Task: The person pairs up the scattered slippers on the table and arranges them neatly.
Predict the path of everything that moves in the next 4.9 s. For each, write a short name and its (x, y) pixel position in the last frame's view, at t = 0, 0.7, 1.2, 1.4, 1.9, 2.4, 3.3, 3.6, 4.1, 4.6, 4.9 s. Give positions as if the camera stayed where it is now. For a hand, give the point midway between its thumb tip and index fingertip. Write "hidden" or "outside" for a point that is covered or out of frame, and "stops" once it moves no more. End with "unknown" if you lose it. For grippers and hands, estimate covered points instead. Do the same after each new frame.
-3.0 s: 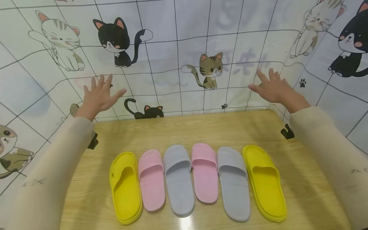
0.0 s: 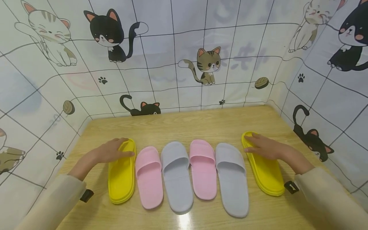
yellow slipper: (122, 171) (122, 163) (123, 163) (123, 163) (122, 163) (123, 160) (123, 157) stops
yellow slipper: (263, 164) (263, 153) (263, 152) (263, 152) (263, 147) (263, 144) (262, 139) (262, 138) (261, 134) (260, 131) (260, 129)
left hand: (134, 146) (130, 140) (132, 146) (132, 146) (132, 146) (132, 144) (133, 141) (133, 141) unknown
right hand: (247, 143) (251, 135) (252, 139) (252, 139) (252, 135) (252, 132) (252, 127) (252, 126) (252, 123) (254, 122) (253, 120)

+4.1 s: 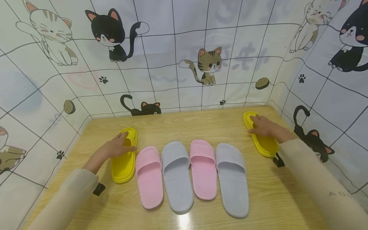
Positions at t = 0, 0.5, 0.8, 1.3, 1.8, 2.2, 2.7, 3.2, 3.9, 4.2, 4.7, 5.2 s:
yellow slipper: (124, 156) (124, 156) (124, 155) (124, 155) (124, 155) (123, 154) (124, 154) (123, 152) (125, 147) (126, 145) (128, 142) (130, 139)
yellow slipper: (262, 135) (261, 132) (260, 129) (259, 127) stops

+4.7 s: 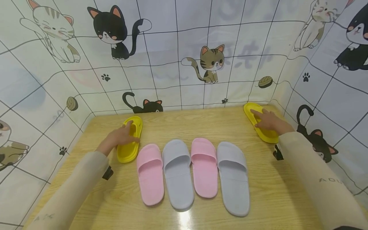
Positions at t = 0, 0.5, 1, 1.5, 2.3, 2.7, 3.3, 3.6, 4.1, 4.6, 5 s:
yellow slipper: (129, 139) (132, 136) (134, 133) (138, 131) (145, 129) (148, 129) (151, 129) (153, 128) (157, 128) (162, 128) (166, 128)
left hand: (138, 131) (139, 128) (141, 125) (146, 122) (153, 121) (155, 120) (159, 120) (161, 120) (165, 119) (169, 119) (174, 119)

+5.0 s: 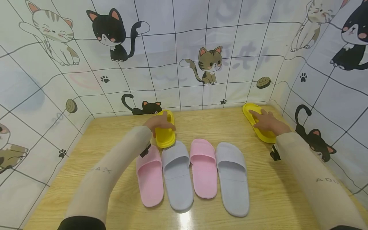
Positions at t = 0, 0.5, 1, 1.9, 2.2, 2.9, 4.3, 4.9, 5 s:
yellow slipper: (165, 129) (169, 128) (173, 128) (179, 128) (182, 127) (188, 126) (199, 125) (206, 125) (208, 125)
left hand: (173, 120) (177, 119) (180, 118) (187, 117) (190, 117) (196, 117) (207, 121) (215, 121) (216, 121)

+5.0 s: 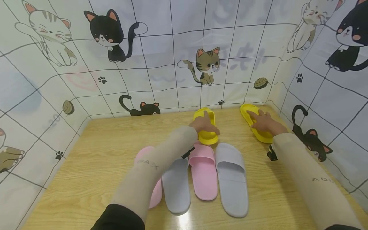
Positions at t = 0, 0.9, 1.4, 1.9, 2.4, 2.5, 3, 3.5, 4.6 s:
yellow slipper: (206, 126) (213, 126) (217, 125) (221, 125) (226, 125) (228, 124) (233, 125) (239, 126) (239, 126)
left hand: (214, 122) (222, 123) (226, 124) (229, 125) (233, 127) (234, 128) (238, 130) (247, 129) (196, 111)
right hand: (252, 118) (253, 119) (253, 119) (253, 119) (252, 119) (253, 119) (252, 119) (254, 116) (245, 106)

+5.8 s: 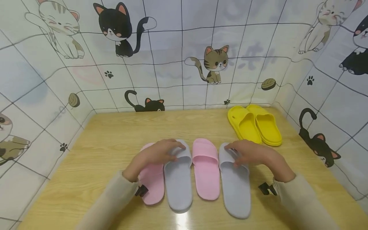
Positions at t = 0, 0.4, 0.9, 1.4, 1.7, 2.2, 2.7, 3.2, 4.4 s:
gray slipper: (178, 175) (178, 175) (177, 180) (175, 182) (175, 178) (176, 172) (175, 169) stops
gray slipper: (235, 180) (235, 180) (236, 184) (237, 185) (236, 180) (232, 169) (232, 169) (233, 170) (232, 166)
pink slipper: (206, 169) (206, 169) (206, 174) stops
left hand: (183, 155) (183, 156) (183, 160) (182, 162) (182, 159) (181, 154) (184, 154) (186, 171) (184, 174)
right hand: (231, 158) (230, 159) (230, 161) (231, 162) (229, 158) (229, 152) (227, 166) (225, 175) (226, 174)

